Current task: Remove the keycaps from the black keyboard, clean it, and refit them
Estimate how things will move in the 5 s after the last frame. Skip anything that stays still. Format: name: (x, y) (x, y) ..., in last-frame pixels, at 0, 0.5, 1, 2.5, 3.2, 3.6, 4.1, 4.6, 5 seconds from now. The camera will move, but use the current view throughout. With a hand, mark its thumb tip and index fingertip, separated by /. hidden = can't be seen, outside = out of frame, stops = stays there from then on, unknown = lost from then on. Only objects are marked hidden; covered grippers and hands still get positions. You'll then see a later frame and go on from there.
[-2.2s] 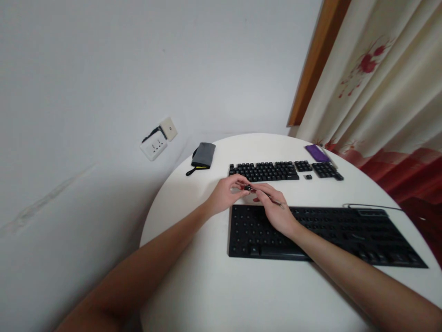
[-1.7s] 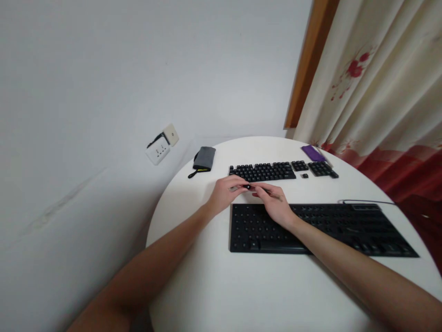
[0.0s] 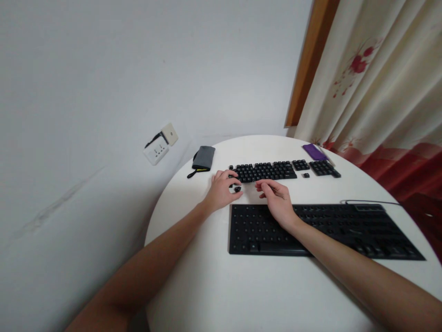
wire keycap puller: (264, 188) (264, 188) (264, 190) (263, 190) (265, 186) (269, 214) (274, 233) (257, 248) (265, 237)
small black keycap: (254, 247) (254, 247) (254, 247) (254, 247) (254, 247) (254, 247) (254, 247) (256, 235) (258, 225)
left hand: (241, 192)/(240, 187) (242, 193)/(242, 187) (238, 189)/(240, 185) (235, 188)/(238, 172) (228, 176)/(231, 174) (228, 176)/(232, 175) (231, 177)/(236, 177) (235, 179)/(240, 181) (234, 180)/(240, 181)
right hand: (262, 182)/(256, 185) (261, 184)/(255, 187) (261, 184)/(255, 187) (260, 186)/(255, 189) (259, 184)/(258, 183) (260, 212)/(260, 213) (260, 231)/(268, 239) (247, 244)/(255, 254) (259, 237)/(261, 244)

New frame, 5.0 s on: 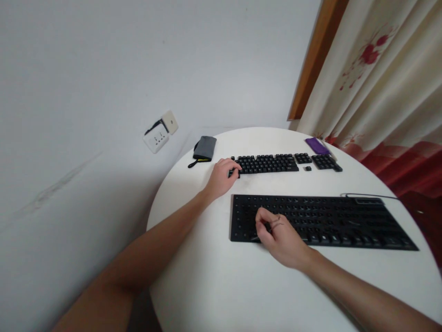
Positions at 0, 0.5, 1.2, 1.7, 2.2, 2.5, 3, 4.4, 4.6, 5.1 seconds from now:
wire keycap puller: (267, 226) (286, 206) (280, 206) (282, 201) stops
small black keycap: (260, 214) (262, 203) (253, 197) (257, 193) (247, 177) (247, 179) (245, 178) stops
left hand: (236, 170)/(242, 171) (253, 182)/(258, 181) (265, 208)/(267, 193) (262, 195)/(268, 194) (248, 179)/(249, 177) (248, 181)/(248, 181) (246, 179)/(248, 178) (243, 178)/(245, 164) stops
right hand: (260, 225)/(262, 232) (274, 198)/(274, 208) (272, 201)/(264, 201) (275, 196)/(266, 193) (275, 196)/(266, 196) (275, 196)/(266, 196) (275, 196)/(267, 197) (274, 197)/(266, 200) stops

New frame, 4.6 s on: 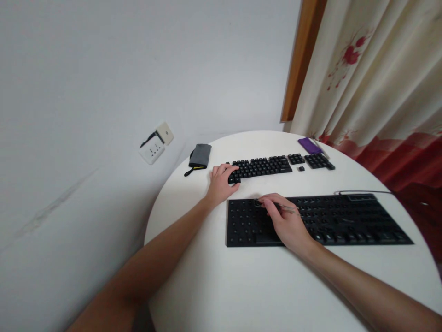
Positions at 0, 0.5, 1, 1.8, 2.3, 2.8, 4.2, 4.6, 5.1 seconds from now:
wire keycap puller: (276, 205) (275, 206) (299, 184) (303, 180) (294, 184) (294, 184) (291, 190) (295, 182) (300, 179)
black spacebar keycap: (272, 239) (272, 239) (272, 239) (282, 238) (288, 237) hidden (266, 190) (268, 181) (257, 179)
left hand: (237, 183)/(239, 168) (237, 182)/(238, 168) (242, 184)/(246, 180) (299, 255)/(297, 235) (298, 240)/(295, 234) (298, 242)/(291, 235) (271, 197)/(267, 187) (260, 186)/(261, 181) (251, 182)/(251, 180)
right hand: (266, 200)/(259, 204) (265, 200)/(258, 205) (293, 178)/(283, 183) (294, 177)/(292, 182) (287, 182)/(284, 187) (286, 183)/(284, 187) (281, 190)/(276, 188) (287, 181)/(282, 178) (294, 177)/(289, 181)

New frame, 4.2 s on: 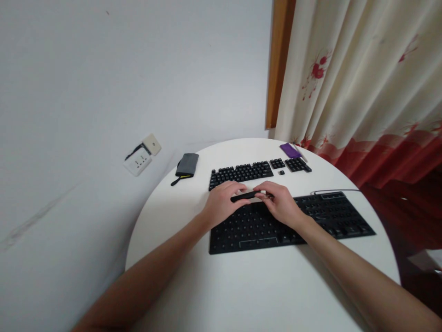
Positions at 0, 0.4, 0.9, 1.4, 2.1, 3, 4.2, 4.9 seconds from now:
black keyboard: (290, 220) (290, 220) (290, 220) (290, 220) (290, 220) (290, 220) (291, 221) (274, 224)
wire keycap puller: (266, 194) (271, 187) (275, 184) (276, 183) (276, 183) (283, 180) (287, 177) (282, 182)
black spacebar keycap: (244, 196) (247, 187) (240, 186) stops
left hand: (250, 201)/(246, 192) (242, 192)/(242, 187) (235, 188)/(236, 187) (235, 187)/(236, 186) (234, 186)/(235, 185) (218, 177)/(217, 167) (267, 237)/(269, 204) (254, 253)/(254, 201)
right hand: (258, 194)/(253, 193) (264, 186)/(261, 184) (270, 182)/(266, 185) (273, 180)/(268, 184) (273, 181)/(267, 184) (278, 175)/(273, 181) (292, 165)/(280, 172) (280, 170)/(280, 181)

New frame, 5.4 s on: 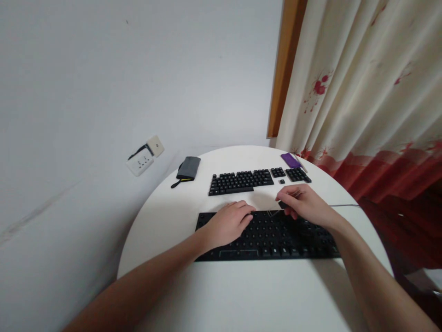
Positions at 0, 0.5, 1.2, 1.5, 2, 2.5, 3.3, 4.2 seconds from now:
wire keycap puller: (282, 204) (271, 234) (270, 239) (270, 238) (277, 234) (269, 206) (261, 213) (262, 207)
small black keycap: (266, 252) (266, 252) (266, 252) (267, 254) (267, 249) (253, 207) (249, 206) (250, 204)
left hand: (253, 218)/(258, 212) (253, 216)/(257, 216) (253, 216)/(258, 216) (253, 216)/(257, 216) (253, 217)/(258, 216) (252, 203)/(257, 203) (256, 212)/(251, 205) (253, 207)/(251, 205)
right hand: (276, 194)/(278, 204) (263, 231)/(272, 241) (259, 242)/(271, 249) (259, 238)/(272, 248) (262, 225)/(272, 234) (262, 202)/(263, 206) (254, 212)/(256, 217) (256, 203)/(248, 206)

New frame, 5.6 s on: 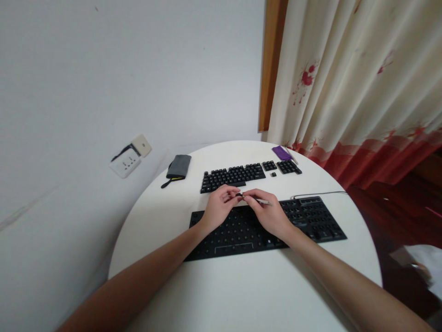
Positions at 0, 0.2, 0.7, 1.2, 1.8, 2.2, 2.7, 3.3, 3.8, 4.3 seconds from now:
wire keycap puller: (254, 199) (254, 199) (250, 203) (250, 203) (257, 196) (258, 197) (265, 192) (256, 197) (265, 188) (256, 180)
small black keycap: (240, 195) (240, 195) (238, 202) (237, 198) (243, 197) (245, 199) (243, 197) (244, 199) (255, 191) (250, 185)
left hand: (242, 198)/(240, 193) (243, 198)/(240, 196) (244, 206)/(246, 197) (243, 202)/(241, 193) (242, 200)/(247, 194) (244, 200)/(244, 195) (244, 202)/(245, 196) (246, 204)/(246, 198) (241, 198)/(243, 200) (241, 199)/(242, 202)
right hand: (246, 197)/(241, 199) (246, 199)/(241, 200) (243, 203)/(237, 205) (243, 202)/(237, 200) (249, 194)/(244, 196) (250, 189)/(244, 196) (259, 183)/(255, 193) (250, 200)/(246, 200) (256, 192)/(257, 192) (253, 186)/(256, 188)

